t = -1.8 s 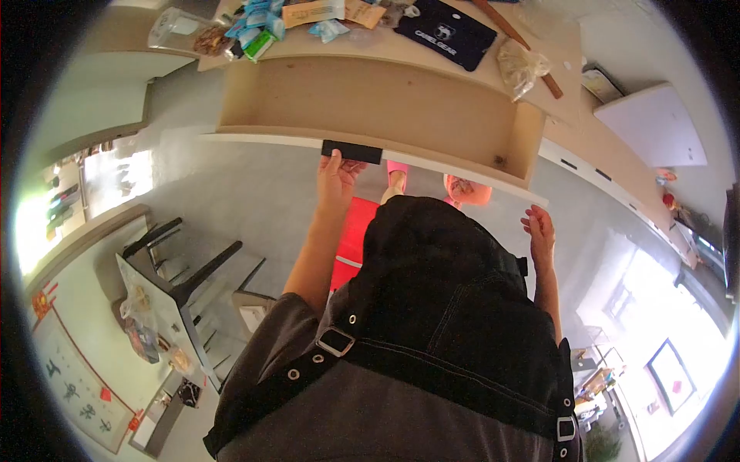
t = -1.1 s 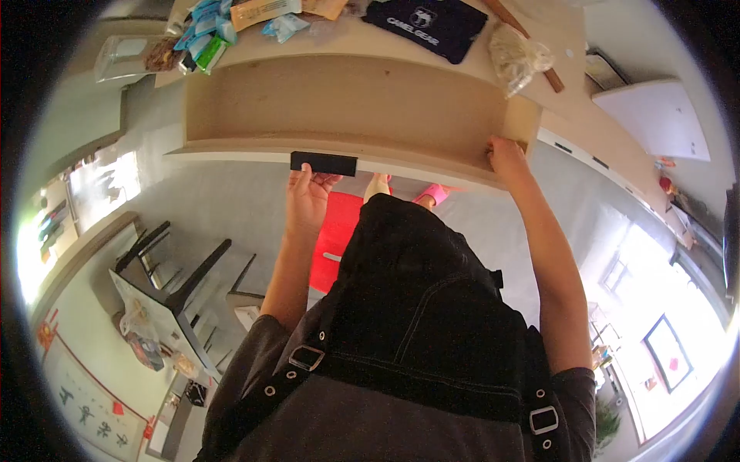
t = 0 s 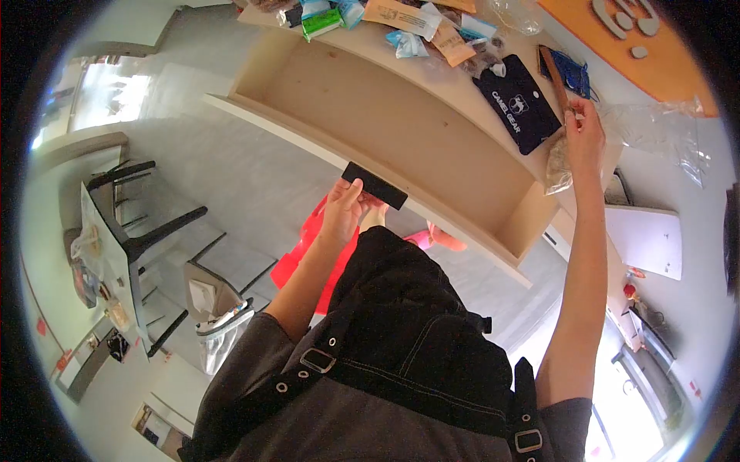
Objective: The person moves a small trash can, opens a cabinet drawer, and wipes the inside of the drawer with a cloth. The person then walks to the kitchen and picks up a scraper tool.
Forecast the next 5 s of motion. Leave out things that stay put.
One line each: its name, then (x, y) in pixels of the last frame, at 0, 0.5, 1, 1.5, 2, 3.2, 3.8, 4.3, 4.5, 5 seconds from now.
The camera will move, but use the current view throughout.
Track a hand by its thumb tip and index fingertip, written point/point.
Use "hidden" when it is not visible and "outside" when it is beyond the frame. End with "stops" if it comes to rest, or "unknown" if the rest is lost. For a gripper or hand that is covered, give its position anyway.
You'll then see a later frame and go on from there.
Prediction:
white cleaning cloth: (202, 296) (202, 296) (202, 296) (202, 296) (202, 296) (199, 296) (186, 272) (155, 172) (152, 170) (166, 126)
left hand: (356, 180)/(359, 185) (356, 179)/(364, 179) (360, 183)/(369, 194) (281, 278)/(287, 279) (248, 278)/(251, 275) (199, 299)/(213, 301) (189, 272)/(190, 275) (157, 190)/(152, 178) (154, 188)/(147, 174) (177, 173)/(164, 144)
right hand: (569, 113)/(573, 105) (482, 173)/(481, 164) (435, 228)/(438, 210) (439, 231)/(440, 211) (433, 236)/(432, 215) (225, 167)/(230, 165) (199, 192)/(206, 191) (173, 170)/(176, 157) (251, 159)/(251, 134) (159, 191)/(167, 148)

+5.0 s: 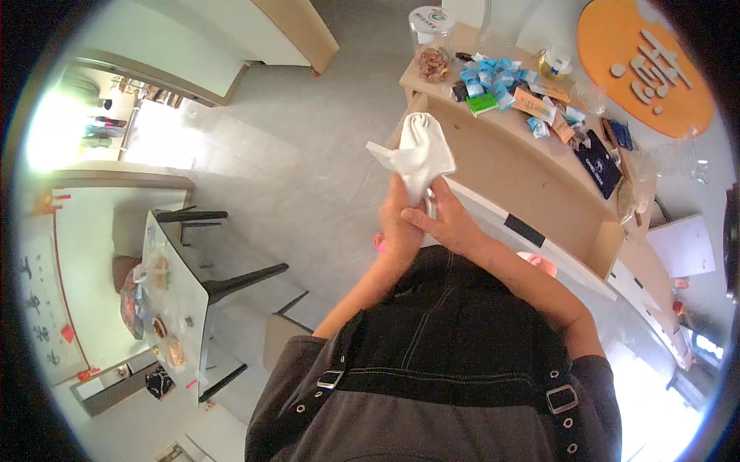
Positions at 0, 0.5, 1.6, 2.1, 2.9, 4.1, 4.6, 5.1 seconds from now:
white cleaning cloth: (419, 154) (467, 158) (473, 150) (454, 138) (463, 147) (463, 159) (472, 164) (434, 149)
left hand: (423, 197)/(409, 169) (416, 151)/(415, 146) (391, 132)/(387, 138) stops
right hand: (412, 208)/(420, 173) (474, 152)/(479, 152) (474, 149)/(485, 137) (449, 130)/(459, 123) (460, 144)/(467, 132) (468, 158)/(472, 145) (471, 163)/(482, 151) (480, 171)/(479, 159)

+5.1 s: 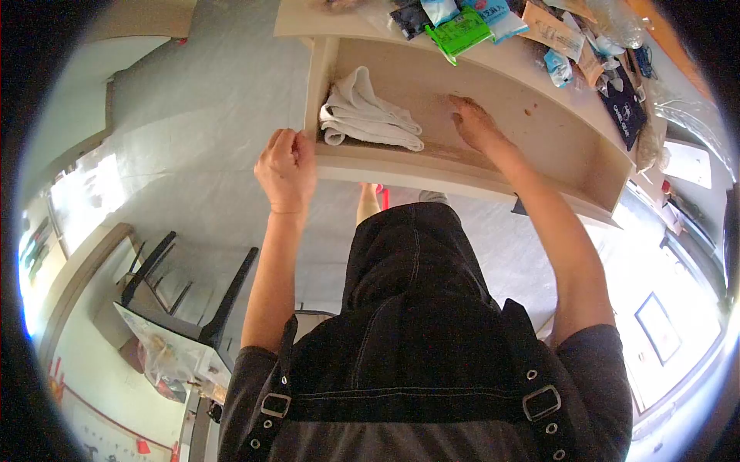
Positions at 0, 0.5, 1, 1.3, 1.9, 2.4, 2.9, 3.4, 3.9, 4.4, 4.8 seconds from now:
right hand: (453, 117)/(446, 97) (468, 117)/(458, 96) (471, 117)/(459, 97) (473, 120)/(458, 100) (463, 98)/(464, 94) (461, 100)/(465, 99) (564, 125)/(556, 129) (605, 247)/(599, 245) (590, 225)/(583, 229) (609, 238)/(604, 239) (431, 156)/(430, 122)

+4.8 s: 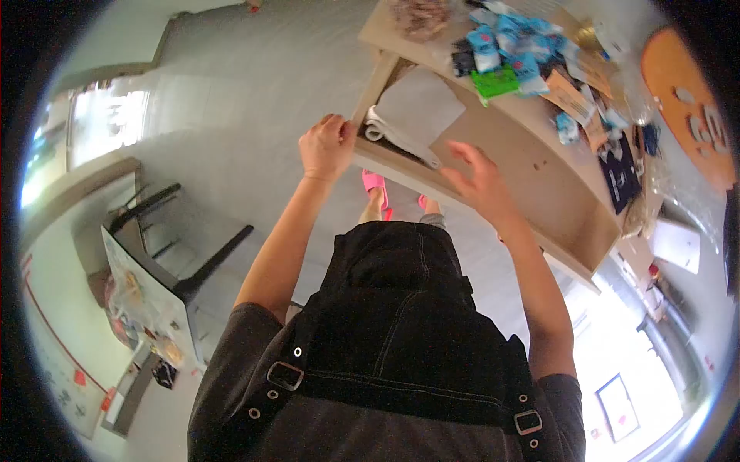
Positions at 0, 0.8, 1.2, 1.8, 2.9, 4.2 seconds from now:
white cleaning cloth: (413, 112) (410, 116) (417, 109) (514, 171) (525, 172) (536, 170)
right hand: (449, 169)/(455, 143) (403, 105)/(421, 76) (407, 82)/(399, 51) (513, 156)/(522, 146) (543, 156)/(546, 155) (557, 167)/(553, 174)

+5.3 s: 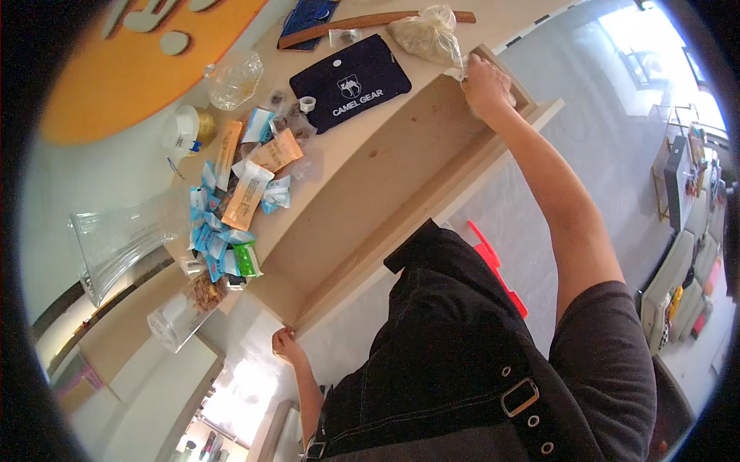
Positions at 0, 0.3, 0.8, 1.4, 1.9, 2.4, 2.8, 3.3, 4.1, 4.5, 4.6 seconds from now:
white cleaning cloth: (472, 79) (469, 89) (467, 85) (446, 90) (411, 116) (446, 95) (447, 92) (421, 141) (341, 200) (369, 175) (341, 205)
right hand: (466, 75)/(475, 65) (445, 83)/(448, 74) (442, 71)/(444, 67) (431, 90)/(427, 83) (407, 118)/(398, 112) (445, 96)/(440, 87) (445, 89)/(439, 79) (427, 142)/(422, 122) (346, 192)/(336, 201) (375, 178)/(364, 187) (349, 200)/(336, 210)

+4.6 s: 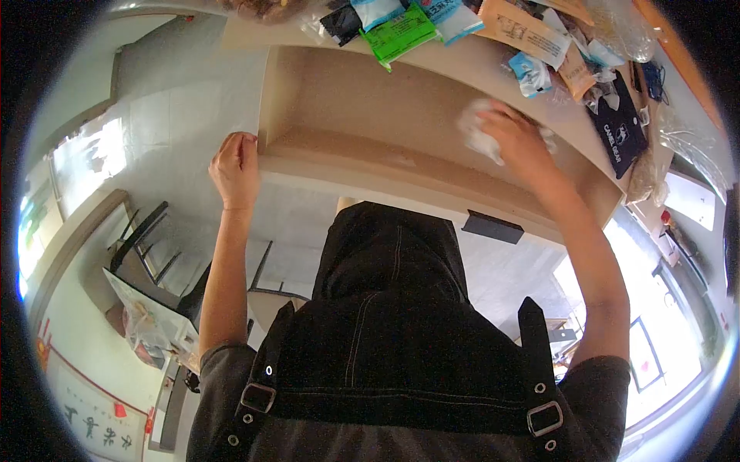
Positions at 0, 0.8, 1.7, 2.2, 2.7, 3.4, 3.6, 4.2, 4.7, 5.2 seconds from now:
white cleaning cloth: (491, 131) (528, 160) (497, 169) (506, 176) (499, 173) (567, 210) (542, 196) (528, 181) (500, 157) (547, 182)
right hand: (502, 139)/(483, 126) (528, 176)/(519, 169) (509, 172)/(496, 153) (511, 177)/(504, 162) (510, 171)/(501, 160) (570, 204)/(570, 198) (546, 192)/(542, 185) (538, 179)/(534, 168) (499, 159)/(501, 140) (556, 174)/(560, 167)

